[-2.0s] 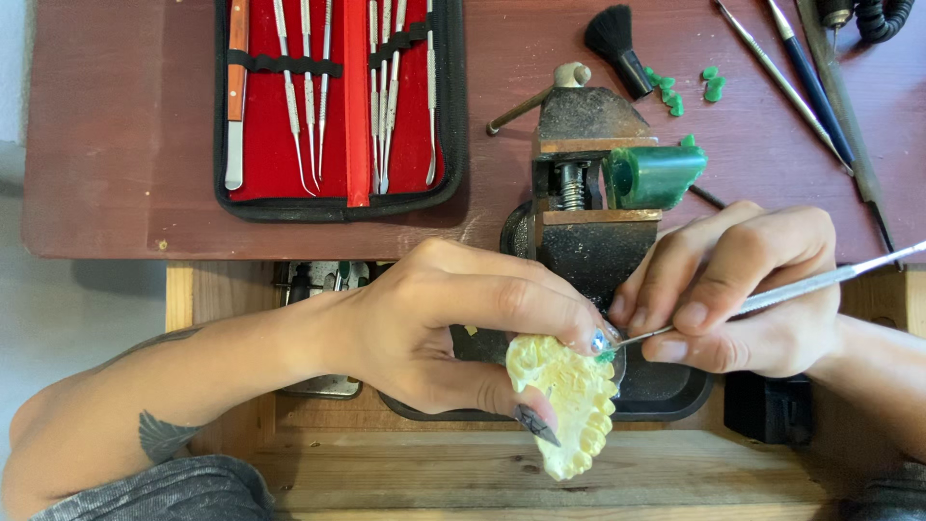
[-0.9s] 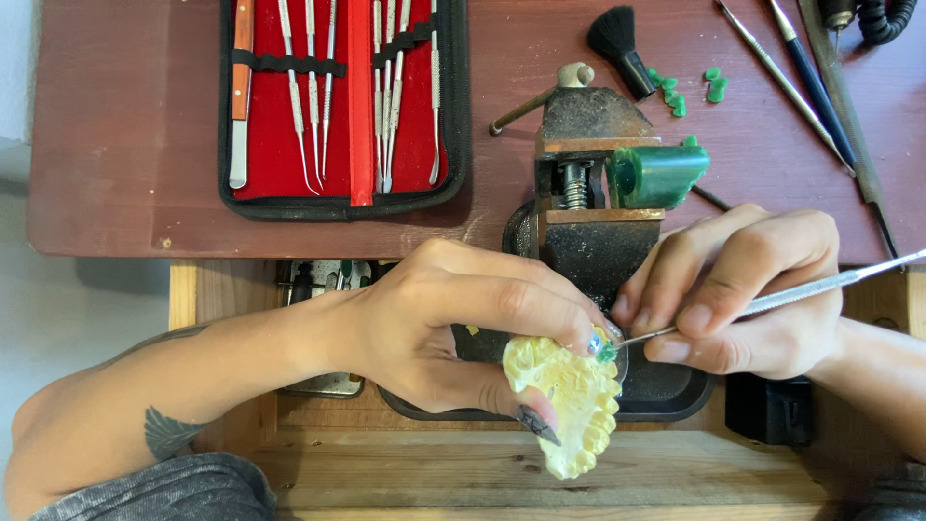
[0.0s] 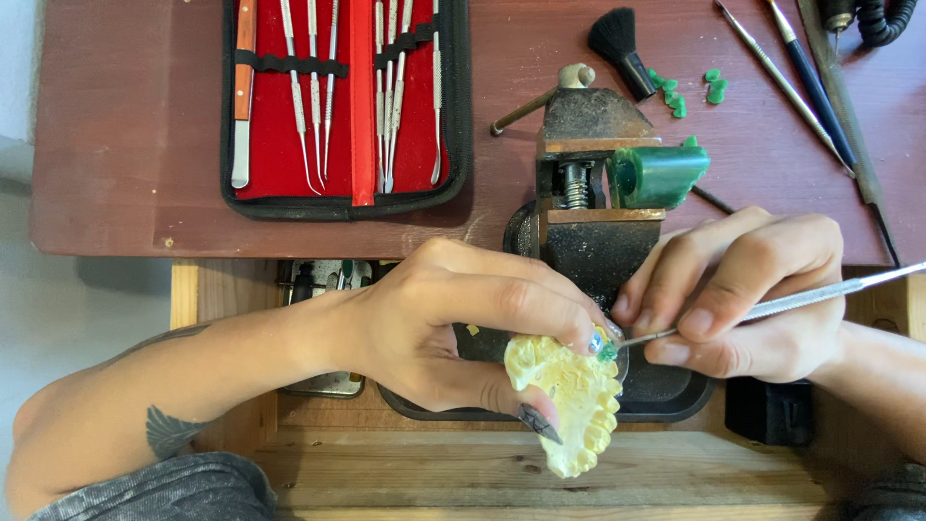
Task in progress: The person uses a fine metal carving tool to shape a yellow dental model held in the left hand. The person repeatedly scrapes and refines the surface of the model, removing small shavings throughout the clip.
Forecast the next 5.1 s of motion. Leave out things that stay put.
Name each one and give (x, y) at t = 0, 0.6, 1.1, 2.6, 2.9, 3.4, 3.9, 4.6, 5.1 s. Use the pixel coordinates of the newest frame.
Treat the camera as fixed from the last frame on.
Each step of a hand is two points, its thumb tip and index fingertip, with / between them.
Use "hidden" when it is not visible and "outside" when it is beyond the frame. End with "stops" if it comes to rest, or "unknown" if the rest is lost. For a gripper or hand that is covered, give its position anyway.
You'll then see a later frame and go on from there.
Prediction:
fine-tipped metal carving tool: (784, 302) (783, 299) (782, 300) (782, 304) (780, 298) (780, 304) (780, 304) (779, 303) (798, 330)
right hand: (668, 364)/(700, 334) (665, 361)/(697, 331) (671, 367)/(700, 336) (672, 372)/(699, 341) (666, 364)/(694, 333) (670, 374)/(698, 343) (672, 375)/(695, 342) (680, 376)/(700, 346) (684, 395)/(699, 371)

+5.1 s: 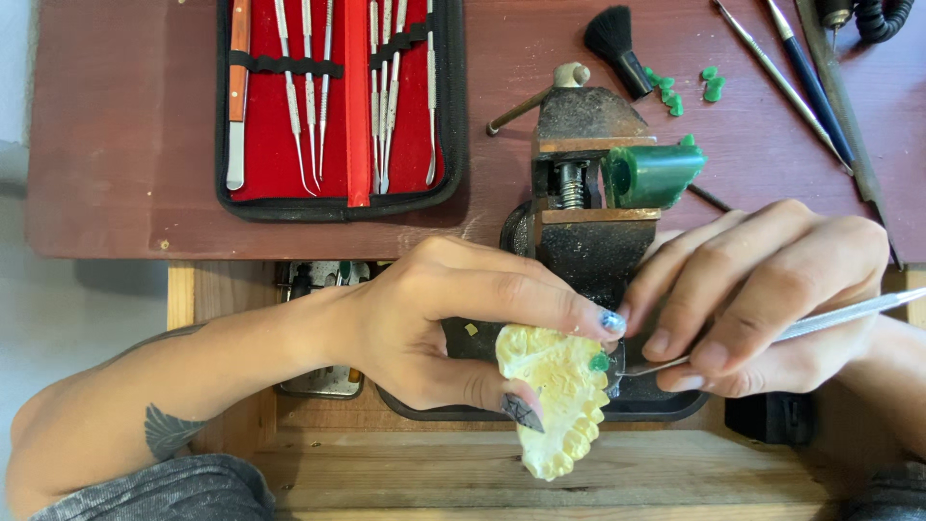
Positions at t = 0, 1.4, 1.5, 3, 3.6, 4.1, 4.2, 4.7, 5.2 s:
yellow dental model: (556, 397) (563, 396) (562, 397) (563, 397) (577, 419) (579, 411) (578, 412) (588, 418) (576, 374)
fine-tipped metal carving tool: (799, 327) (774, 290) (773, 290) (779, 295) (788, 334) (779, 321) (783, 325) outside (779, 62)
left hand: (532, 406)/(593, 324) (531, 408)/(615, 294) (533, 407)/(614, 296) (538, 411)/(613, 299) (552, 443)/(587, 369) (559, 460)/(581, 363) (559, 464)/(582, 366) (570, 474)/(601, 329) (554, 417)/(589, 275)
right hand: (685, 393)/(700, 369) (668, 377)/(682, 346) (671, 379)/(685, 347) (667, 377)/(690, 348) (665, 376)/(709, 346) (660, 364)/(698, 338) (658, 368)/(698, 342) (797, 275)/(807, 268) (821, 169)/(821, 150)

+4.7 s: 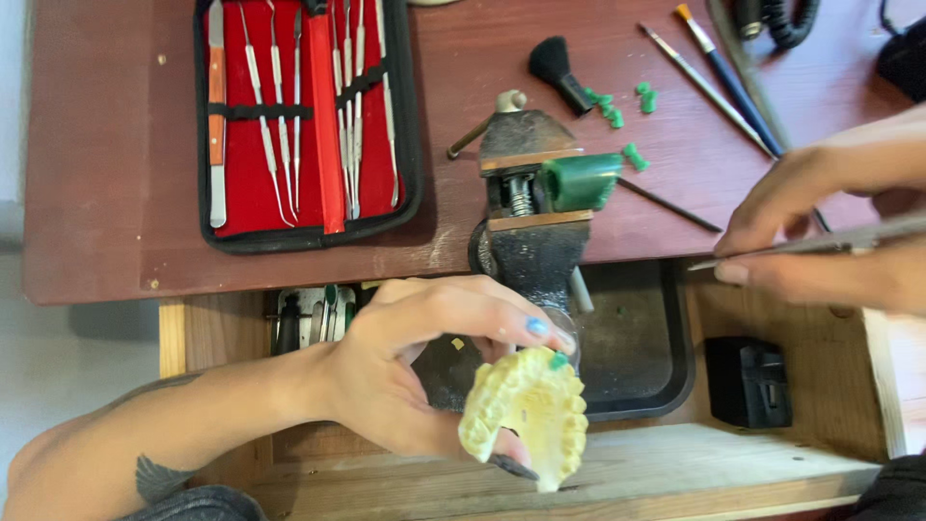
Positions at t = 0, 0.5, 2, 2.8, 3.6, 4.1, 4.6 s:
yellow dental model: (531, 411) (515, 372) (504, 392) (506, 385) (512, 374) stops
fine-tipped metal carving tool: (825, 243) (708, 80) (641, 110) stops
metal carving tool with flat spear tip: (708, 91) (708, 91) (730, 307) (721, 287) (699, 314) (717, 341) (696, 291)
left hand: (522, 465)/(533, 331) (497, 412)/(520, 285) (499, 443)/(499, 337) (500, 427)/(504, 329) (499, 402)/(515, 323) (503, 409)/(514, 317) (477, 388)/(517, 315)
right hand: (718, 268)/(725, 261) (748, 170)/(748, 153) (769, 301)/(661, 287) (662, 329)/(654, 313) (600, 349)/(624, 336) (640, 363)/(652, 343) (602, 344)/(618, 318)

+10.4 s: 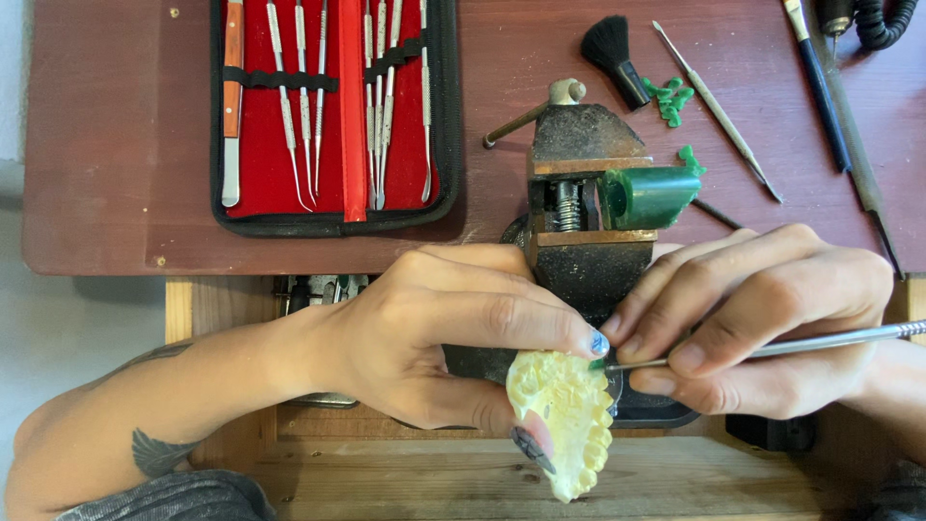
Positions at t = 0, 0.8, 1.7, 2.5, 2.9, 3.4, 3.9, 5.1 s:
metal carving tool with flat spear tip: (777, 347) (777, 351) (779, 349) (781, 351) (790, 355) (842, 452) (868, 487) (793, 380)
left hand: (535, 429)/(587, 344) (543, 445)/(581, 348) (547, 454)/(577, 351) (547, 454)/(579, 348) (542, 452)/(572, 346) (555, 459)/(576, 350) (562, 460)/(578, 349) (575, 474)/(574, 364)
right hand: (661, 393)/(688, 368) (659, 388)/(686, 368) (663, 381)/(695, 363) (663, 388)/(690, 367) (692, 394)/(715, 367) (671, 411)/(690, 427) (647, 388)/(645, 378) (701, 400)/(694, 373)

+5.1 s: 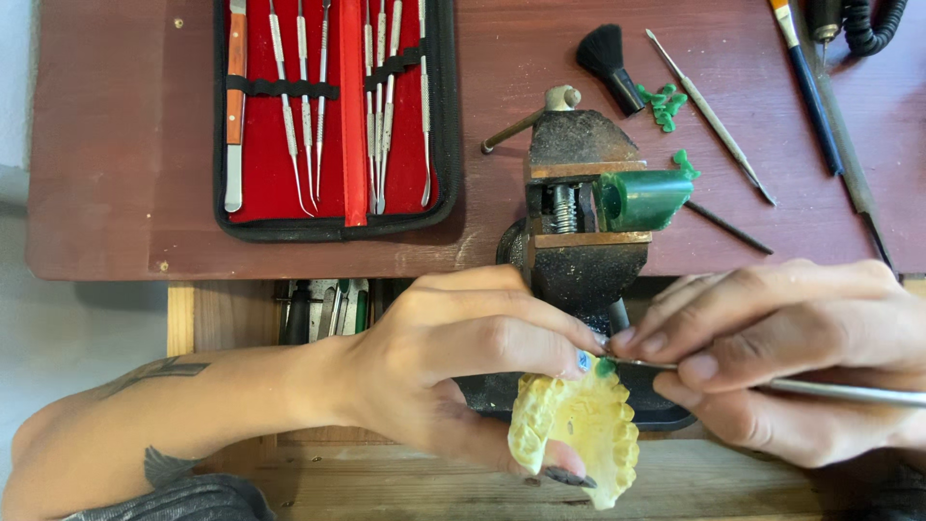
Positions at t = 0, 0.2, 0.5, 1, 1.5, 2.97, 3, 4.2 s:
yellow dental model: (576, 426) (578, 430) (583, 423) (595, 440) (602, 444) (585, 417) stops
metal carving tool with flat spear tip: (789, 385) (800, 425) (813, 408) (787, 393) (796, 395) (790, 342) stops
left hand: (576, 479)/(574, 370) (581, 480)/(585, 379) (574, 462)/(585, 375) (584, 472)/(604, 415) (597, 465)/(605, 415) (575, 464)/(581, 365) (575, 465)/(581, 367) (568, 461)/(573, 347)
right hand: (699, 405)/(692, 378) (721, 446)/(705, 409) (715, 410)/(711, 373) (649, 407)/(682, 385) (638, 407)/(694, 388) (671, 387)/(699, 361) (673, 384)/(700, 359) (660, 369)/(699, 357)

